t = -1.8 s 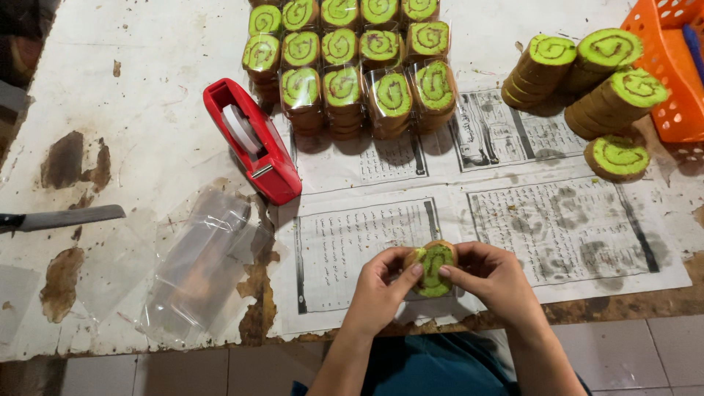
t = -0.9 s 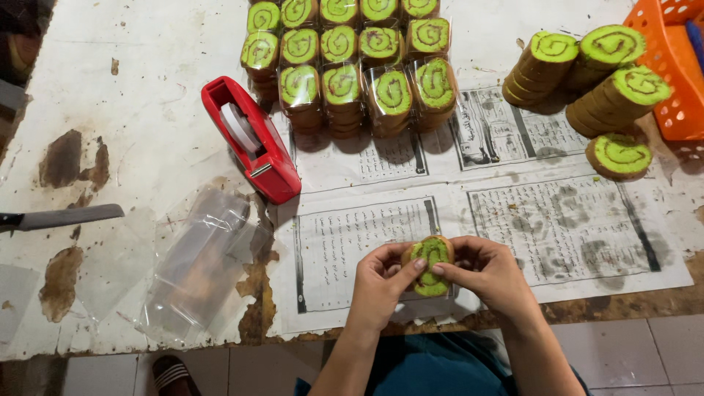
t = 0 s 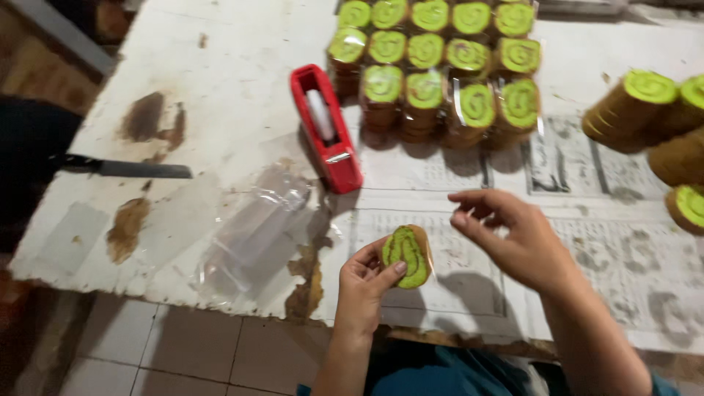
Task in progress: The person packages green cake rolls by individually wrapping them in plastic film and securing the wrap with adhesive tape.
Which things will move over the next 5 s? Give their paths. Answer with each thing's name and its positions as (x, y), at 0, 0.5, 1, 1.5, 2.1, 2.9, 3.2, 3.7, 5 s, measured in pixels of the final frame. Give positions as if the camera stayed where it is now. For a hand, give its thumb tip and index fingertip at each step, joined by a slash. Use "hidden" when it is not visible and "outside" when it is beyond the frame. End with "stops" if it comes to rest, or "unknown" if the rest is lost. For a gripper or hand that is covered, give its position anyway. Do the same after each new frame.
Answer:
green swirl cake slice in clear film: (407, 256) (340, 257) (341, 256) (347, 266) (380, 265) (400, 261) (421, 265) (465, 262) (410, 162)
left hand: (404, 266)/(393, 239) (333, 270)/(321, 248) (332, 268)/(321, 248) (341, 281)/(328, 255) (376, 279)/(357, 245) (399, 279)/(383, 247) (420, 283)/(409, 247) (453, 279)/(441, 242) (321, 263)/(316, 255)
right hand: (455, 218)/(449, 201) (332, 150)/(341, 160) (343, 157)/(354, 165) (357, 171)/(365, 179) (389, 274)/(398, 275) (406, 270)/(423, 274) (424, 270)/(466, 276) (484, 271)/(477, 273) (421, 257)/(420, 253)

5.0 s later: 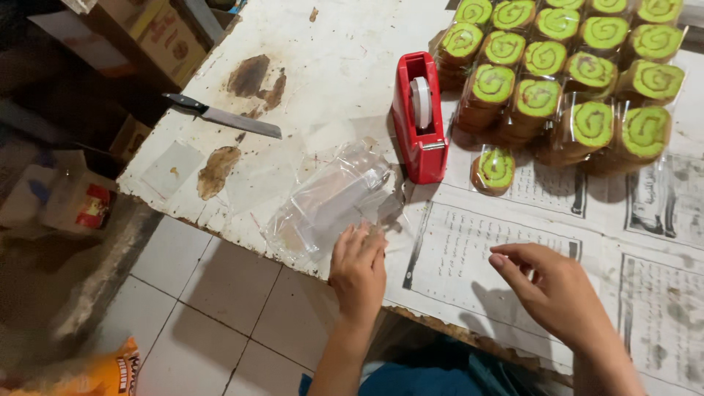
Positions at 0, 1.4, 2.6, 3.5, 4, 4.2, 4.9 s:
green swirl cake slice: hidden outside (642, 312) outside (684, 246) (675, 238) (668, 243)
clear plastic film sheet: (368, 220) (539, 289) (523, 257) (535, 277) (572, 247) (562, 240) (552, 246)
left hand: (383, 244)/(381, 235) (559, 295)/(578, 282) (500, 257)/(521, 242) (544, 277)/(561, 254) (572, 231)/(604, 219) (569, 217)/(597, 202) (558, 234)/(584, 219)
right hand: (495, 260)/(491, 258) outside (578, 310)/(642, 282) (623, 318)/(679, 283) (607, 260)/(653, 206) (605, 248)/(650, 200) (600, 257)/(644, 201)

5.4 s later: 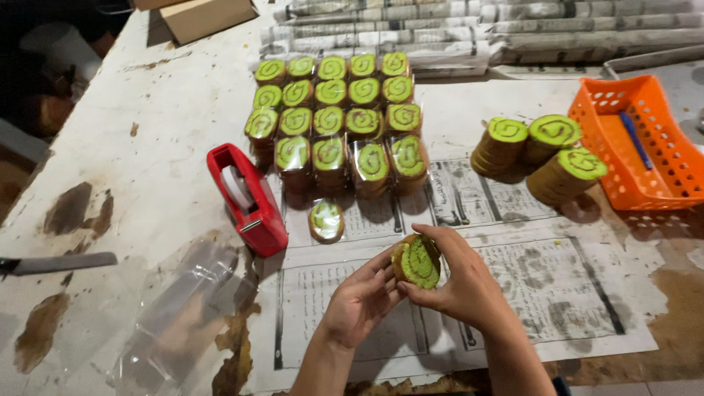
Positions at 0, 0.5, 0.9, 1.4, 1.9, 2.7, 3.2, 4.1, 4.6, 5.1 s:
green swirl cake slice: (417, 262) (413, 259) (406, 263) (397, 264) (398, 267) (400, 269) (385, 257) (387, 265) stops
clear plastic film sheet: (385, 280) (381, 280) (389, 275) (391, 273) (392, 278) (393, 281) (380, 269) (384, 272) (385, 271) (390, 267)
left hand: (388, 272)/(406, 245) (365, 255)/(403, 245) (387, 265)/(401, 248) (375, 264)/(392, 258) (378, 268)/(395, 259) (380, 267)/(396, 257) (370, 256)/(384, 242) (379, 255)/(387, 245) stops
right hand: (406, 284)/(414, 227) (397, 281)/(413, 228) (388, 288)/(406, 229) outside outside (559, 274)/(599, 209) (385, 281)/(391, 231) (388, 291)/(403, 218) (524, 249)/(581, 216) (419, 243)/(418, 261)

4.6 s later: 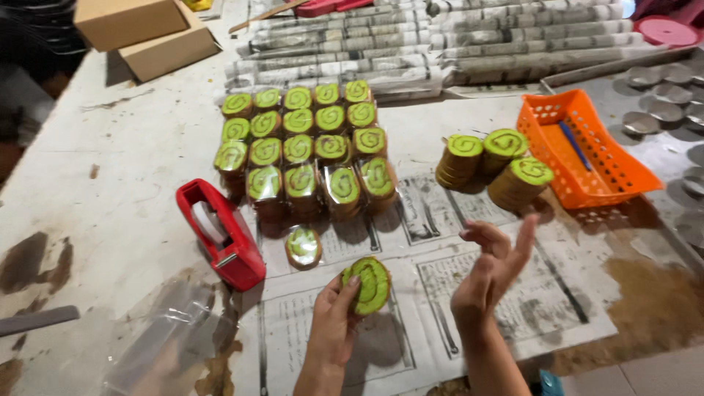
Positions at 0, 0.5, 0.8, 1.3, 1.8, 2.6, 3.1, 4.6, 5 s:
green swirl cake slice: (365, 285) (363, 284) (367, 285) (371, 287) (374, 290) (371, 287) (375, 286) stops
clear plastic film sheet: (365, 290) (370, 286) (371, 285) (374, 292) (377, 291) (374, 286) (378, 283) stops
left hand: (357, 278)/(363, 269) (356, 277)/(363, 266) (362, 279)/(363, 267) (375, 283)/(368, 267) stops
right hand: (489, 256)/(534, 220) (395, 260)/(396, 277) (395, 260)/(410, 278) (385, 282)/(407, 298) (388, 283)/(406, 300) (387, 275)/(397, 295) (383, 279)/(385, 270) (377, 280)/(391, 277) (375, 282)/(393, 278)

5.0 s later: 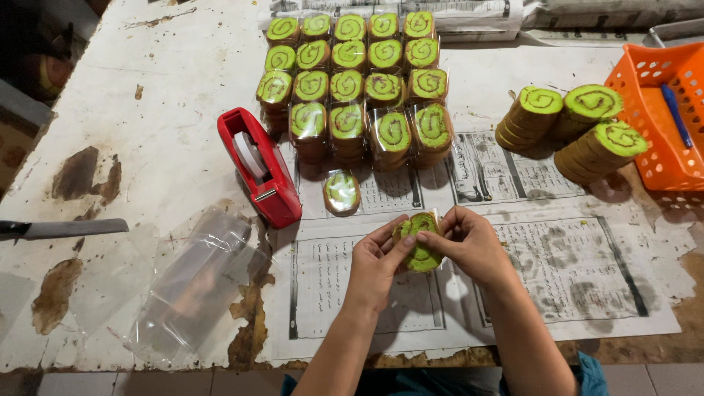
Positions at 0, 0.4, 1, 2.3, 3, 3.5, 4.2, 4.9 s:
green swirl cake slice: (419, 242) (420, 242) (421, 243) (295, 304) (267, 312) (273, 312) (312, 297) (324, 289)
clear plastic film sheet: (422, 239) (423, 240) (423, 241) (295, 304) (268, 312) (275, 311) (312, 297) (324, 289)
left hand: (417, 236)/(408, 214) (421, 243)/(409, 216) (432, 258)/(410, 217) (285, 322)/(275, 285) (257, 330)/(245, 296) (262, 330)/(247, 295) (310, 317)/(284, 280) (320, 311)/(292, 280)
right hand: (415, 238)/(434, 237) (416, 238)/(436, 237) (413, 241)/(434, 239) (270, 192)/(283, 177) (274, 188)/(277, 190) (292, 212)/(293, 217) (313, 315)/(329, 318) (330, 295)/(348, 303)

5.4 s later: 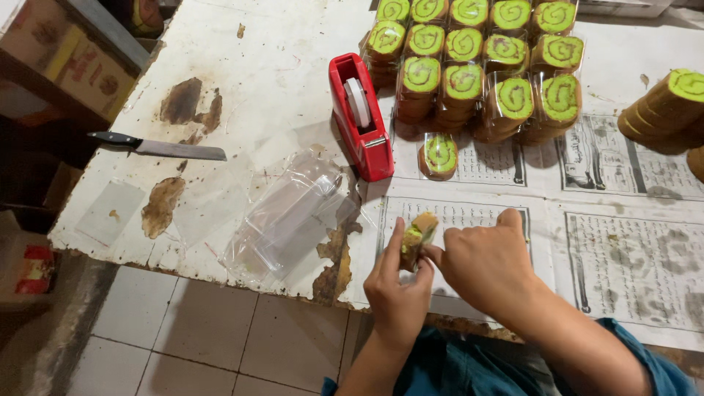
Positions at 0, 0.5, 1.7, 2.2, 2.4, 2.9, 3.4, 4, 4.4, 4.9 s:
green swirl cake slice: (416, 241) (430, 249) (437, 147) stops
stack of unwrapped green cake slices: (696, 164) (696, 164) (696, 164) (696, 164) (696, 164) (689, 157) (676, 158) (603, 231) (577, 242) (587, 242)
clear plastic film sheet: (416, 241) (430, 249) (437, 147) stops
clear plastic film sheet: hidden hidden (341, 231) (490, 270) (501, 274) (501, 248) (479, 237) (483, 239) (479, 245) (494, 235)
left hand: (415, 257)/(400, 223) (436, 264)/(416, 224) (381, 245)/(376, 237) (487, 271)/(503, 247) (496, 259)/(518, 248) (502, 244)/(514, 234) (474, 232)/(494, 222) (475, 226)/(487, 216) (470, 230)/(483, 215) (467, 237)/(488, 221)
right hand: (426, 247)/(464, 260) (441, 251)/(450, 261) (443, 242)/(439, 202) (550, 266)/(540, 263) (597, 251)/(583, 239) (693, 165)/outside (698, 166)/outside (638, 247)/(702, 209) (615, 258)/outside (619, 245)/(703, 203)

